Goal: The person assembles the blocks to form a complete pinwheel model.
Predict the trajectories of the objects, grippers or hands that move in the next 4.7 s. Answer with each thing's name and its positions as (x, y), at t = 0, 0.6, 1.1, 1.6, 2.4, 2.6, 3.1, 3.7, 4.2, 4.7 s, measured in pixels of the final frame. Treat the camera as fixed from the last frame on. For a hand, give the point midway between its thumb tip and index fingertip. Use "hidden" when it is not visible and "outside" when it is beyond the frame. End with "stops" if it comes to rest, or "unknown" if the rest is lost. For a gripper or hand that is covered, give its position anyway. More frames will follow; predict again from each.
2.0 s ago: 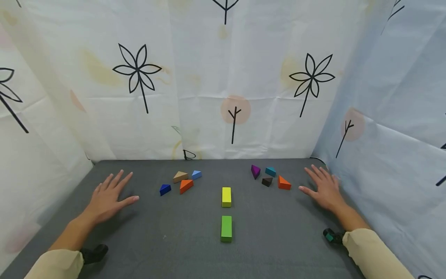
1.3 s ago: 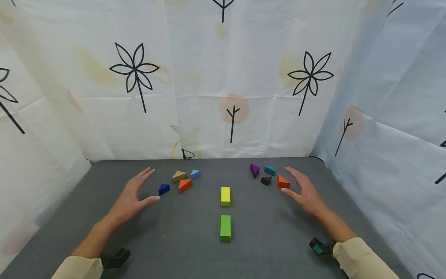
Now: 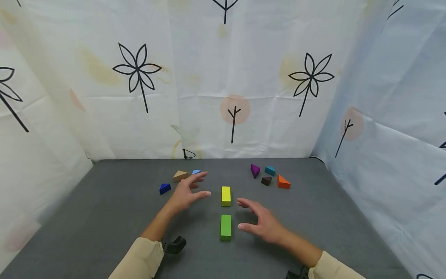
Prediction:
green rectangular block: (226, 227) (226, 227) (226, 227) (226, 229) (230, 217) (229, 215) (226, 217) stops
left hand: (207, 184) (222, 193) (224, 194) (224, 195) (222, 197) (221, 198) (219, 197) (220, 197) (223, 204) (224, 208)
right hand: (237, 213) (228, 225) (226, 227) (226, 229) (231, 217) (230, 215) (226, 217) stops

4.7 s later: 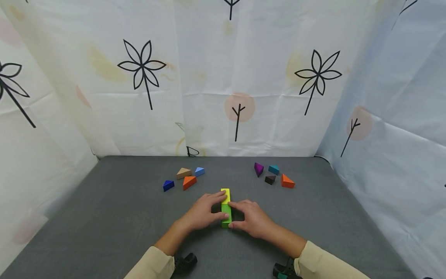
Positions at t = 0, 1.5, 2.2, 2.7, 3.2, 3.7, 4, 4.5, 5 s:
dark brown triangular block: (270, 180) (270, 180) (270, 180) (269, 179) (268, 178) (263, 174) (257, 172) (245, 171) (237, 175)
right hand: (227, 216) (246, 184) (263, 175) (269, 179) (268, 179) (262, 174) (257, 173) (244, 173) (235, 177)

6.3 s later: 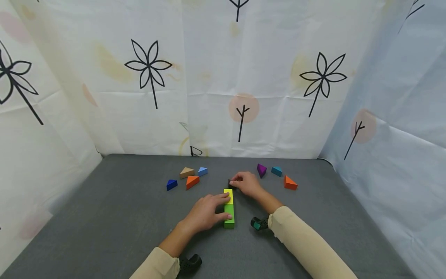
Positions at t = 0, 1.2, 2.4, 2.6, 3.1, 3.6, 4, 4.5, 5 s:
orange triangular block: (290, 183) (290, 183) (290, 183) (290, 183) (290, 182) (290, 181) (289, 179) (283, 171) (267, 166)
right hand: (230, 183) (225, 187) (255, 169) (264, 167) (282, 172) (288, 181) (286, 180) (279, 172) (265, 168)

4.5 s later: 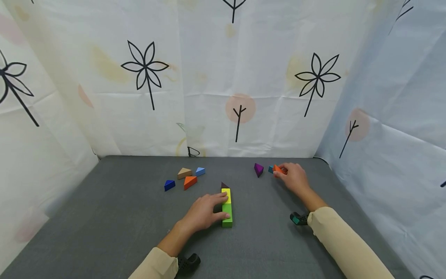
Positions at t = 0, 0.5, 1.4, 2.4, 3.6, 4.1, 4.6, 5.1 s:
orange triangular block: (279, 170) (264, 166) (239, 170) (231, 181) (228, 184) stops
right hand: (276, 171) (262, 168) (238, 172) (230, 181) (227, 183) (227, 183) (228, 182) (234, 176)

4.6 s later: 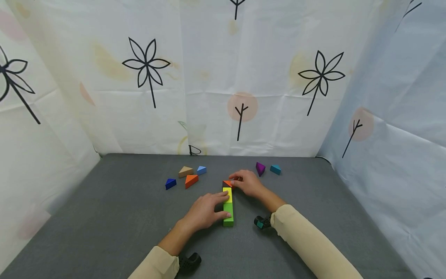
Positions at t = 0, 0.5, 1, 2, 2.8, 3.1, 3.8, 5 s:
teal triangular block: (275, 169) (275, 169) (275, 169) (275, 169) (276, 169) (274, 166) (263, 164) (242, 167)
right hand: (229, 181) (235, 175) (248, 162) (270, 166) (273, 169) (270, 166) (258, 164) (236, 169)

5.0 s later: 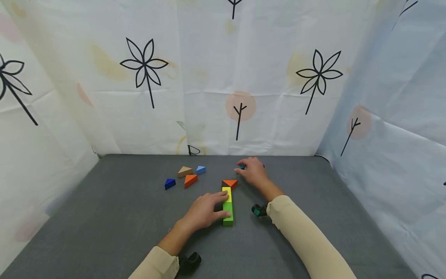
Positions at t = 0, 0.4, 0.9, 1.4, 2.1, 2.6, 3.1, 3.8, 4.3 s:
teal triangular block: (241, 167) (236, 169) (232, 173) (231, 175) (228, 177) stops
right hand: (235, 169) (230, 170) (228, 170) (231, 170) (229, 174) (227, 175) (227, 174) (239, 163) (252, 164)

